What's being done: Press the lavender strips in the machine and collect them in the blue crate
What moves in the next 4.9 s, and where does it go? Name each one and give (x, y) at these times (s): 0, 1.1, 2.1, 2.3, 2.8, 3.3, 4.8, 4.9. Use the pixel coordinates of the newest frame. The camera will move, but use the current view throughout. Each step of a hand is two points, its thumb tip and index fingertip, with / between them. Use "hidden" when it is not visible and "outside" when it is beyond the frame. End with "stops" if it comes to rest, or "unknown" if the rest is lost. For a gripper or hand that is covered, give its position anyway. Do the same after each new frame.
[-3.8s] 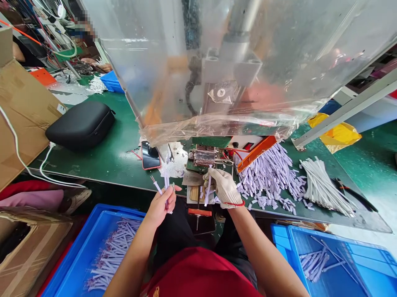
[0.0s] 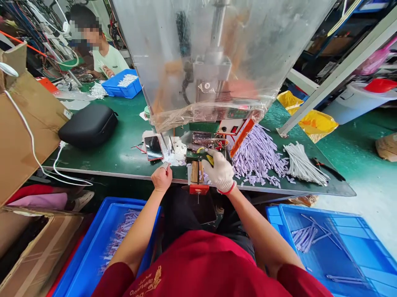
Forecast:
scraper with yellow and green handle: (202, 156) (205, 165) (198, 166) (201, 166) (207, 167) stops
left hand: (168, 166)/(168, 169) (163, 165)/(164, 162) (165, 166)/(165, 166) (165, 165)/(165, 165) (166, 165)/(165, 168) (166, 165)/(163, 166) (167, 167)/(165, 175) (167, 167)/(165, 175)
right hand: (205, 160)/(208, 153) (210, 174)/(209, 165) (210, 172)/(206, 166) (218, 168)/(216, 164) (239, 141)/(246, 146) unknown

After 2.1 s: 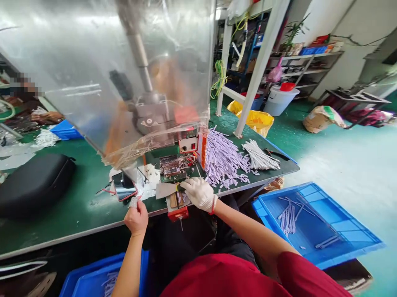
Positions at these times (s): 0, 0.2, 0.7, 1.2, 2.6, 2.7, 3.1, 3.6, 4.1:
scraper with yellow and green handle: (174, 188) (178, 188) (184, 186) stops
left hand: (140, 200)/(141, 200) (140, 199)/(141, 199) (141, 199)/(141, 202) (141, 198)/(139, 200) (143, 201)/(143, 210) (143, 201)/(143, 210) (142, 200)/(143, 205) (142, 204)/(145, 202) (148, 216)/(151, 214)
right hand: (187, 191)/(182, 186) (193, 184)/(191, 181) (205, 153)/(213, 155) unknown

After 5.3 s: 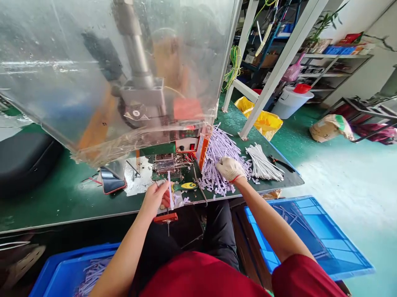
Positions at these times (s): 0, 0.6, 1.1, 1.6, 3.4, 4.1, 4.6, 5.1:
lavender strip: (170, 190) (162, 188) (145, 202) (141, 206) hidden (142, 192) (123, 209) (133, 205)
lavender strip: hidden hidden hidden (215, 186) (171, 187) (155, 192) (138, 209) (155, 198)
lavender strip: hidden hidden hidden hidden hidden (203, 198) (170, 188) (166, 191)
left hand: (172, 180)/(172, 185) (167, 181)/(167, 188) (150, 192)/(152, 198) (145, 195)/(149, 201) unknown
right hand: (220, 163)/(222, 165) (219, 158)/(220, 160) (217, 158)/(218, 158) (206, 170)/(206, 176) (219, 166)/(220, 166) (197, 180)/(199, 181) (168, 179)/(172, 184) (167, 176)/(173, 183)

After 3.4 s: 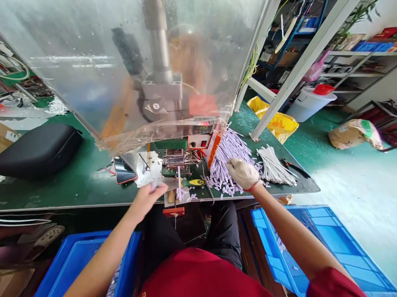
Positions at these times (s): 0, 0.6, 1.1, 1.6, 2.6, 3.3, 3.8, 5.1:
lavender strip: hidden (153, 184) (135, 198) (145, 196) hidden hidden hidden hidden
lavender strip: (179, 182) (164, 186) (148, 200) (164, 192) hidden hidden hidden hidden
lavender strip: hidden (211, 196) (179, 184) (175, 185) (178, 184) (153, 195) (149, 202) hidden
bunch of lavender strips: hidden hidden hidden hidden (171, 177) (142, 197) (139, 200) (170, 177)
lavender strip: hidden hidden hidden hidden hidden (186, 189) (179, 182) (181, 183)
right hand: (229, 165)/(229, 166) (207, 178)/(208, 178) (178, 175)/(181, 179) (177, 171)/(182, 179) (227, 152)/(228, 154) (182, 180)/(188, 188) (176, 175)/(179, 182) unknown

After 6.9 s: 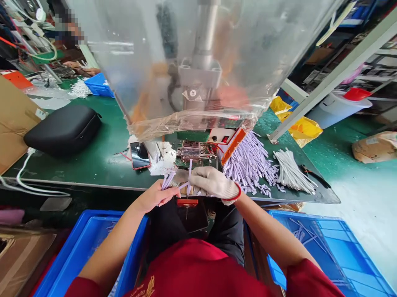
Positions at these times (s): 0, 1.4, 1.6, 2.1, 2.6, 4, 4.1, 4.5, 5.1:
bunch of lavender strips: (168, 181) (160, 176) (158, 178) (151, 185) (160, 182) (163, 175) (159, 179) (150, 184) (167, 180)
lavender strip: (189, 177) (171, 175) (169, 180) (160, 189) (175, 180) hidden hidden hidden hidden
lavender strip: hidden hidden (228, 184) (191, 175) (189, 178) (173, 175) (168, 180) (162, 185) (180, 184)
lavender strip: hidden hidden hidden hidden hidden (208, 183) (198, 179) (191, 175) (190, 176)
left hand: (178, 189)/(178, 197) (172, 174)/(172, 184) (170, 177)/(169, 188) (164, 182)/(165, 190) (173, 184)/(170, 194) (174, 174)/(173, 184) (171, 176)/(170, 186) (163, 180)/(162, 191) (178, 187)/(176, 195)

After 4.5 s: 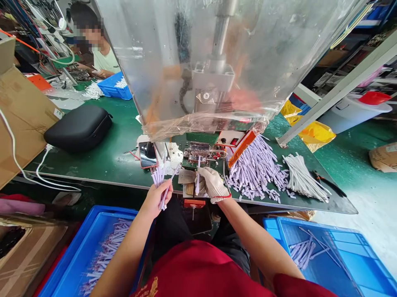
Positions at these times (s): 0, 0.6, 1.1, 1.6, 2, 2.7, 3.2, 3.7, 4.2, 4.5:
bunch of lavender strips: (159, 183) (175, 180) (171, 175) (185, 173) (168, 178) (162, 185) (183, 182) (172, 175) (182, 174) (168, 177)
lavender strip: (170, 185) (188, 184) hidden hidden hidden hidden hidden hidden hidden hidden
lavender strip: (198, 176) (197, 176) (199, 177) (194, 173) (176, 178) (173, 180) hidden hidden hidden hidden
lavender strip: hidden hidden hidden hidden (204, 182) (198, 178) (197, 177) (199, 176) (191, 174) (178, 175)
lavender strip: hidden hidden hidden hidden hidden hidden hidden hidden (269, 147) (205, 182)
left hand: (172, 179)/(170, 190) (186, 187)/(183, 195) (183, 175)/(182, 176) (196, 172)/(194, 180) (178, 175)/(177, 185) (173, 183)/(171, 194) (193, 192)/(188, 197) (183, 176)/(182, 177) (193, 172)/(189, 180) (178, 175)/(175, 186)
right hand: (198, 168)/(199, 175) (200, 172)/(202, 181) (259, 162)/(259, 164) unknown

